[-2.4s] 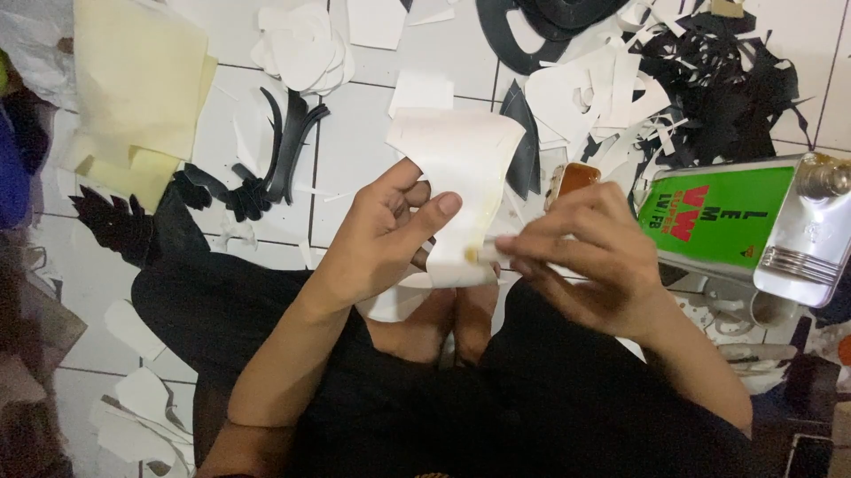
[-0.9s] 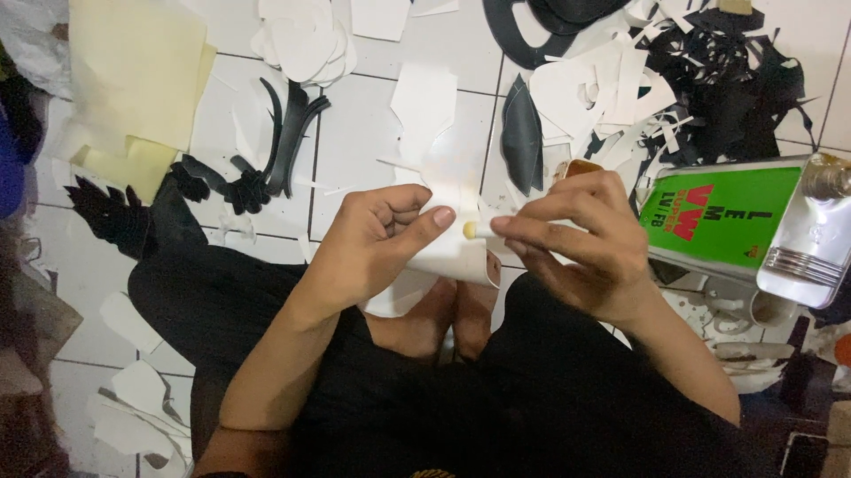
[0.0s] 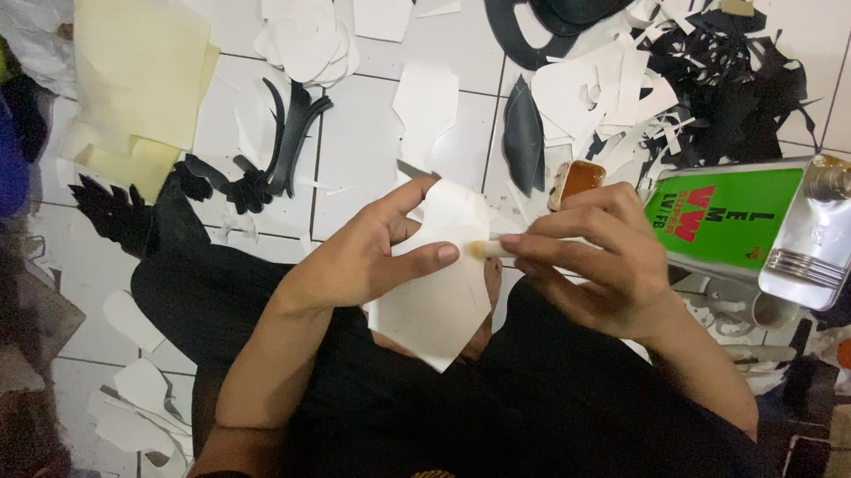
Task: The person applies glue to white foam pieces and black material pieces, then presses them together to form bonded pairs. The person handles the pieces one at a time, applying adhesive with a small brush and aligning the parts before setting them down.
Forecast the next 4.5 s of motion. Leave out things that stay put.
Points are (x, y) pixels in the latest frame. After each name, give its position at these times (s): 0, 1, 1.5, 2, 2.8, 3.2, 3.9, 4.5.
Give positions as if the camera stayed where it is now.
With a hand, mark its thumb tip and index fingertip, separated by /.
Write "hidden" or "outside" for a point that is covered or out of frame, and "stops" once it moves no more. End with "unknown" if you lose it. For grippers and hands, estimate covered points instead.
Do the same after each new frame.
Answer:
white foam piece: (445, 259) (453, 256) (444, 252) (441, 256) (355, 161) (300, 198) (312, 174) (328, 181)
small glue brush: (500, 248) (509, 237) (517, 269) (515, 287) (603, 222) (608, 230) (602, 229) (587, 232)
left hand: (453, 251)/(469, 211) (456, 234)/(476, 179) (442, 224)/(471, 166) (443, 228)/(469, 173) (340, 152)/(343, 103) (292, 203)/(296, 144) (321, 211)/(313, 164) (337, 210)/(327, 162)
right hand: (514, 258)/(507, 243) (521, 238)/(518, 226) (537, 274)/(526, 248) (535, 294)/(520, 266) (599, 234)/(605, 220) (608, 239)/(613, 233) (598, 237)/(606, 230) (572, 234)/(585, 231)

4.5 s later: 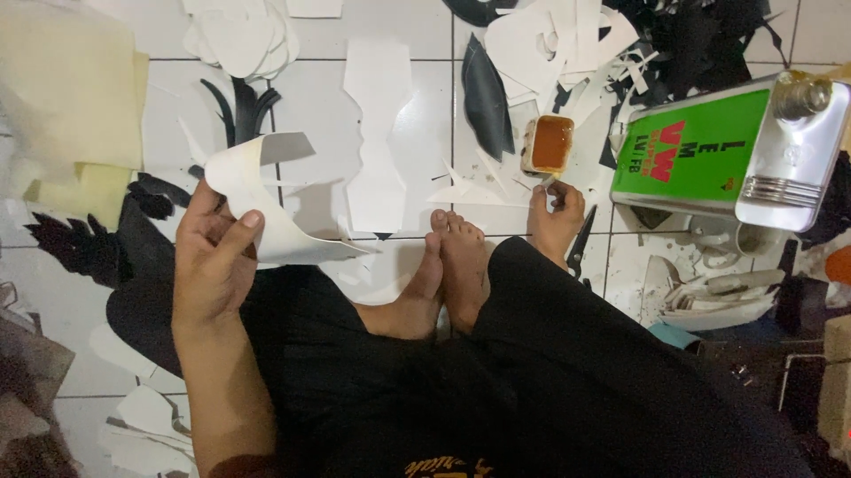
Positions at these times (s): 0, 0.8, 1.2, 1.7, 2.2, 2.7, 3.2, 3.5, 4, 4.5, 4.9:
white foam piece: (242, 183) (249, 189) (264, 213) (276, 176) (308, 170) (314, 173) (339, 150) (358, 175) (354, 186) (346, 198) (321, 218)
black leaf-shaped piece: (485, 100) (475, 80) (476, 77) (474, 84) (509, 103) (487, 159) (531, 173) (550, 179) (517, 171) (478, 201) (459, 226)
left hand: (258, 213)/(239, 162) (249, 203)/(246, 180) (241, 201)/(256, 192) (261, 189)/(269, 160) (298, 211)/(298, 164) (301, 211)/(314, 154) (324, 217)/(332, 174) (338, 237)/(349, 201) (328, 184)/(344, 176) (300, 201)/(345, 177) (289, 192)/(336, 202)
right hand: (534, 194)/(547, 189) (463, 111)/(490, 85) (457, 117)/(494, 71) (474, 103)/(480, 88) (473, 122)/(475, 98) (445, 192)/(448, 172) (493, 181)/(493, 175) (519, 180)/(521, 177) (472, 194)/(482, 185) (403, 228)/(418, 196) (387, 252)/(390, 238)

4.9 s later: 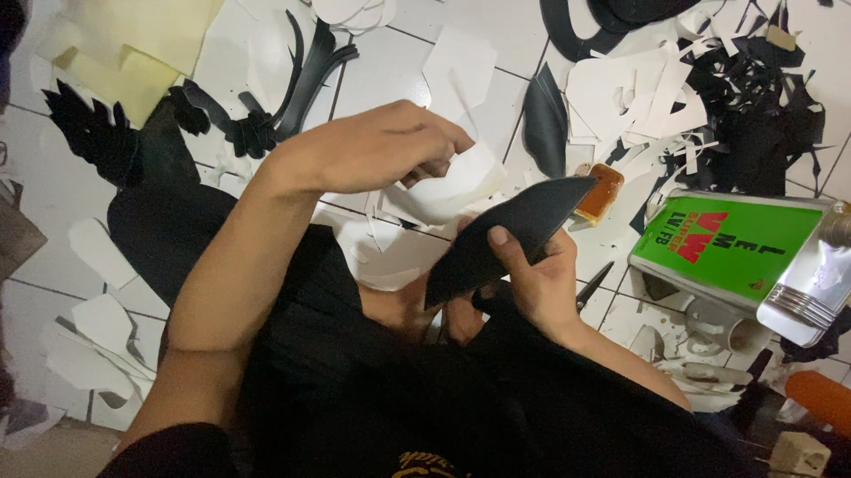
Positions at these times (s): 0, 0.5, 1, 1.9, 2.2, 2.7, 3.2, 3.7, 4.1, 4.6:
white foam piece: (459, 186) (447, 195) (446, 197) (455, 194) (475, 188) (473, 193) (474, 202) (491, 188) (503, 177) (482, 187)
black leaf-shaped piece: (505, 236) (489, 241) (487, 241) (489, 241) (490, 241) (486, 244) (474, 246) (484, 251) (490, 252) (498, 254)
left hand: (447, 150)/(471, 176) (449, 169)/(435, 195) (448, 173)/(433, 197) (440, 181)/(474, 191) (449, 217)/(477, 177) (445, 216)/(467, 176) (436, 230)/(463, 187) (445, 243)/(470, 194) (471, 248)/(474, 218) (491, 248)/(487, 215)
right hand: (484, 240)/(489, 228) (478, 237)/(487, 225) (479, 234)/(486, 225) (482, 234)/(488, 224) (475, 234)/(486, 221) (491, 247)/(498, 234) (492, 243)/(506, 240) (523, 240)/(527, 238) (518, 243)/(529, 236) (519, 248)/(532, 246)

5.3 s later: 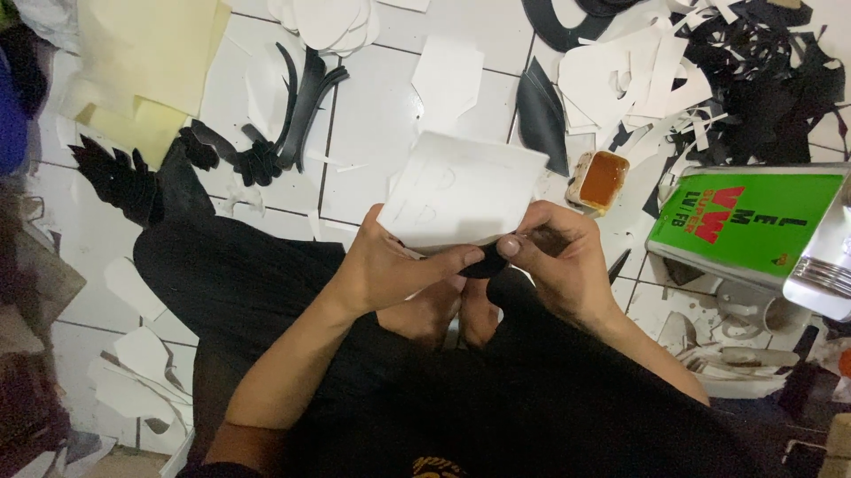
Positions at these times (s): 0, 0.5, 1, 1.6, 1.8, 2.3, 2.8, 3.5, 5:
white foam piece: (459, 206) (469, 168) (446, 179) (443, 177) (447, 207) (445, 232) (446, 237) (430, 161) (500, 189)
black leaf-shaped piece: (487, 262) (497, 241) (500, 213) (498, 201) (500, 194) (481, 173) (481, 169) (490, 161) (497, 240)
left hand: (473, 263)/(459, 218) (463, 231)/(453, 239) (462, 201)/(452, 220) (454, 193)/(450, 208) (457, 183)/(450, 205) (461, 188)/(449, 207) (458, 176)/(446, 191) (454, 182)/(445, 194) (469, 239)/(450, 218)
right hand: (507, 240)/(517, 240) (539, 157)/(534, 168) (477, 201)/(483, 198) (484, 221)/(484, 196) (483, 207)/(486, 181) (488, 223)/(486, 192) (484, 226)/(488, 198) (471, 245)/(474, 222) (494, 223)/(506, 208)

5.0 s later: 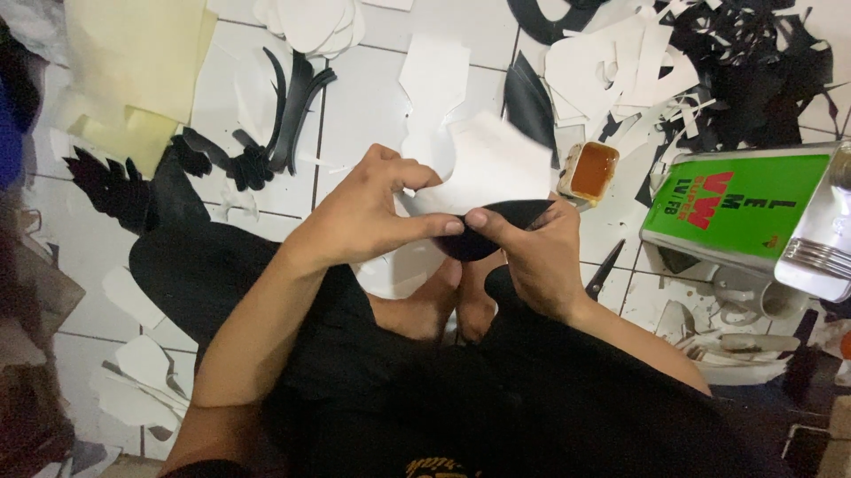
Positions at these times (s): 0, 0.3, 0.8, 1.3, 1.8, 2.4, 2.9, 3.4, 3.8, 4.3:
white foam piece: (485, 179) (490, 163) (472, 157) (461, 154) (432, 187) (425, 182) (428, 172) outside outside outside
black leaf-shaped piece: (485, 231) (477, 232) (484, 225) (493, 203) (476, 165) (461, 144) (468, 145) outside outside outside
white foam piece: (429, 100) (429, 100) (429, 100) (429, 100) (429, 100) (429, 100) (429, 100) (429, 100) (429, 100) outside
left hand: (453, 228)/(436, 209) (450, 230)/(436, 207) (469, 221)/(439, 217) (469, 201)/(457, 211) (464, 157)/(447, 181) (457, 182)/(446, 181) (464, 157)/(456, 156) outside outside (431, 59)/(406, 34)
right hand: (480, 213)/(492, 198) (478, 206)/(500, 179) (504, 166)/(520, 166) (465, 185)/(478, 166) (452, 204)/(459, 180) (469, 208)/(482, 208) (471, 196)/(489, 209) (527, 156)/(496, 169) (521, 148)/(507, 157) (580, 170)/(591, 173)

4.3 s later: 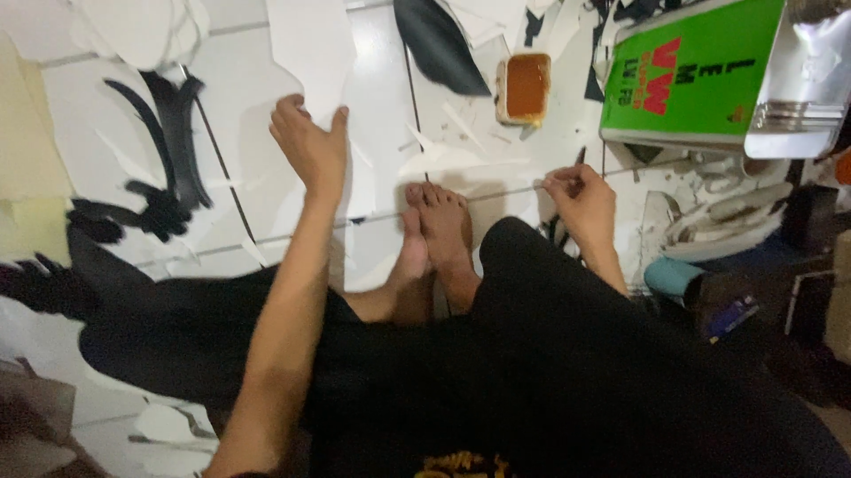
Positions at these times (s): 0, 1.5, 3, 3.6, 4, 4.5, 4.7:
small glue brush: hidden (612, 129) (733, 257) (516, 305) (507, 294) (479, 316) (486, 294)
white foam piece: (319, 93) (326, 328) hidden outside outside outside outside
left hand: (340, 112)/(298, 99) (262, 262)/(296, 235) (275, 274)/(288, 237) (341, 300)/(338, 241) (339, 309)/(340, 243) (327, 307)/(314, 216) (326, 304)/(317, 212)
right hand: (546, 180)/(559, 176) (614, 127)/(618, 122) (745, 282)/(783, 246) (495, 314)/(521, 289) (487, 300)/(508, 277) (459, 329)/(473, 303) (475, 301)/(491, 283)

